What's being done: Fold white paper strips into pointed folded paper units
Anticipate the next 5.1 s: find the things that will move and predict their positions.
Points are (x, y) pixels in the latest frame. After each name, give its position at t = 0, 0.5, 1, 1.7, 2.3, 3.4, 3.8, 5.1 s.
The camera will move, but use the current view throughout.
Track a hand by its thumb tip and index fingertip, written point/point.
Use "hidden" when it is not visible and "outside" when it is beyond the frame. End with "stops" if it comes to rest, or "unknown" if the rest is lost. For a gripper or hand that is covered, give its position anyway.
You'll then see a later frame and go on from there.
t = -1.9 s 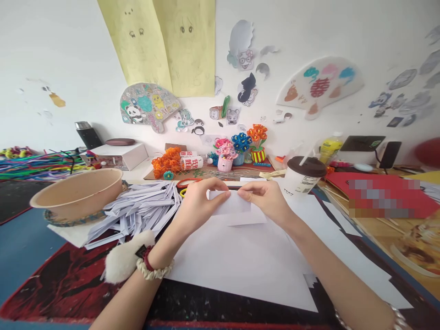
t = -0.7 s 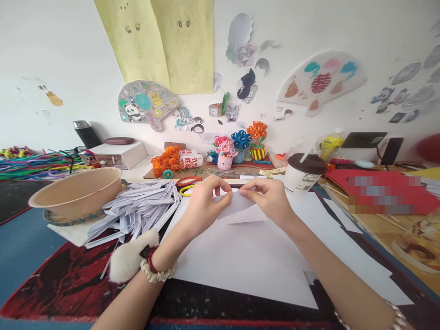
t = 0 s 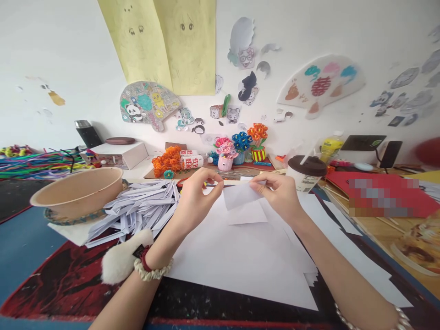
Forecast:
small creased white paper: (241, 194) (236, 205) (238, 206) (243, 202) (243, 202) (236, 202) (235, 205) (239, 203)
left hand: (221, 184)/(222, 185) (232, 199)/(234, 201) (233, 201)/(236, 204) (230, 198)/(233, 201) (231, 198)/(234, 201) (232, 196)/(232, 200) (231, 198)/(233, 202) (232, 201)/(234, 204)
right hand: (252, 183)/(252, 183) (235, 199)/(235, 202) (238, 197)/(237, 205) (244, 193)/(243, 201) (246, 192)/(244, 199) (243, 184)/(242, 182) (239, 191)/(237, 192) (238, 197)/(238, 203)

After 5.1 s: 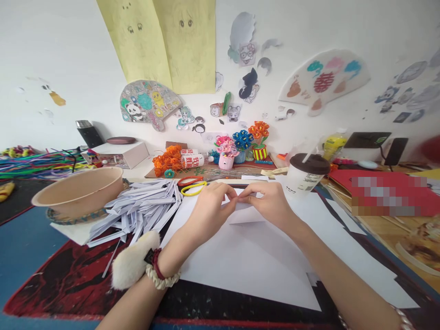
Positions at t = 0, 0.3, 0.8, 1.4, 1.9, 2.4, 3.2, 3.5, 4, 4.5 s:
right hand: (239, 196)/(238, 202) (243, 193)/(243, 198) (252, 185)/(253, 189) (244, 191)/(244, 197) (242, 194)/(240, 200) (249, 189)/(246, 195) (240, 193)/(240, 198) (240, 194)/(239, 193) (240, 196)/(239, 200) (250, 187)/(250, 191)

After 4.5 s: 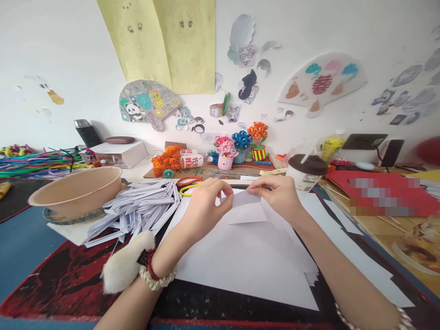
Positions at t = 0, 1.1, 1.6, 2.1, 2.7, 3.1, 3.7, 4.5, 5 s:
small creased white paper: (243, 198) (242, 200) (242, 200) (245, 198) (246, 189) (234, 193) (242, 197) (239, 209) (238, 218)
left hand: (229, 197)/(231, 200) (229, 197)/(232, 200) (229, 197)/(231, 200) (229, 197)/(231, 200) (219, 185)/(220, 185) (222, 187)/(225, 194) (241, 207)/(241, 186) (233, 188)/(235, 204) (232, 190)/(230, 192)
right hand: (249, 188)/(249, 191) (246, 191)/(245, 196) (246, 191)/(245, 196) (250, 187)/(249, 193) (258, 180)/(259, 183) (240, 191)/(241, 196) (234, 196)/(243, 201) (244, 193)/(245, 199) (239, 197)/(240, 203)

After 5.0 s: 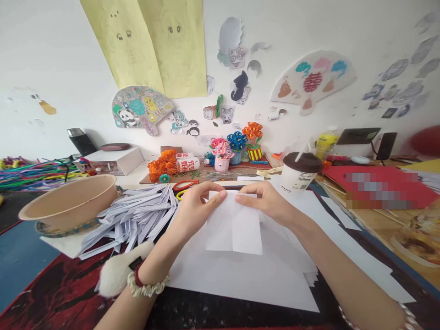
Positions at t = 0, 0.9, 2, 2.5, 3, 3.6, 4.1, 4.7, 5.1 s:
small creased white paper: (234, 222) (238, 237) (238, 226) (236, 233) (235, 229) (229, 220) stops
left hand: (227, 193)/(226, 195) (234, 206)/(232, 213) (229, 199)/(225, 208) (227, 205)/(221, 218) (227, 204)/(222, 216) (221, 197)/(213, 213) (217, 197)/(213, 215) stops
right hand: (234, 200)/(236, 206) (234, 209)/(236, 215) (234, 201)/(234, 207) (231, 213)/(232, 216) (229, 211)/(232, 215) (230, 205)/(235, 212) stops

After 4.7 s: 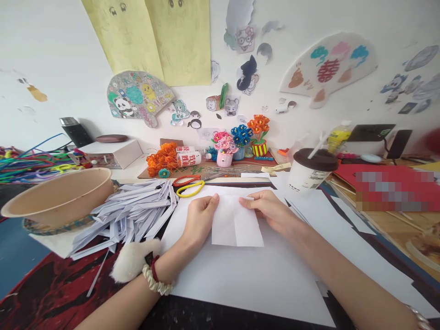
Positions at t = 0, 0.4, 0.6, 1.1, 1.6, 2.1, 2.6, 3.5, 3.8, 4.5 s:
small creased white paper: (236, 219) (235, 220) (236, 219) (244, 220) (242, 232) (243, 233) (241, 233) (244, 232) (241, 223) (237, 230)
left hand: (220, 195)/(216, 215) (220, 196)/(213, 215) (220, 196)/(213, 216) (224, 201)/(220, 211) (223, 210)/(218, 225) (221, 210)/(219, 226) (224, 211)/(221, 230) (222, 214)/(221, 231) (221, 208)/(215, 223) (221, 212)/(215, 226)
right hand: (235, 203)/(240, 208) (236, 204)/(241, 209) (236, 203)/(240, 208) (241, 201)/(241, 203) (241, 199)/(241, 184) (242, 200)/(243, 185) (244, 201)/(242, 185) (244, 202)/(242, 185) (251, 185)/(252, 175) (244, 206)/(247, 218)

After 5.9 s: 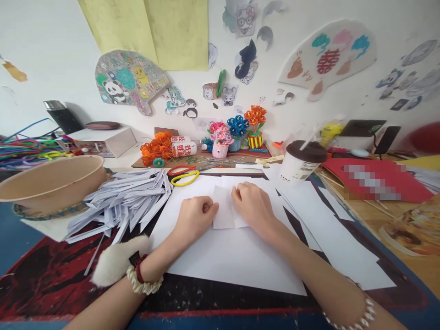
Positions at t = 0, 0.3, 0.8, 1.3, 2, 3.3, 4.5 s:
small creased white paper: (230, 208) (230, 208) (231, 207) (231, 208) (231, 207) (232, 196) (239, 196)
torn white paper piece: hidden hidden hidden hidden hidden (210, 190) (187, 178)
left hand: (216, 204)/(210, 217) (215, 205)/(206, 217) (218, 205)/(208, 218) (218, 212)/(209, 222) (221, 209)/(210, 222) (208, 200)/(198, 217) (217, 191)/(213, 189)
right hand: (237, 188)/(239, 199) (237, 193)/(237, 202) (236, 192)/(237, 201) (238, 196)/(236, 203) (239, 196)/(237, 202) (238, 193)/(239, 202) (242, 184)/(240, 181)

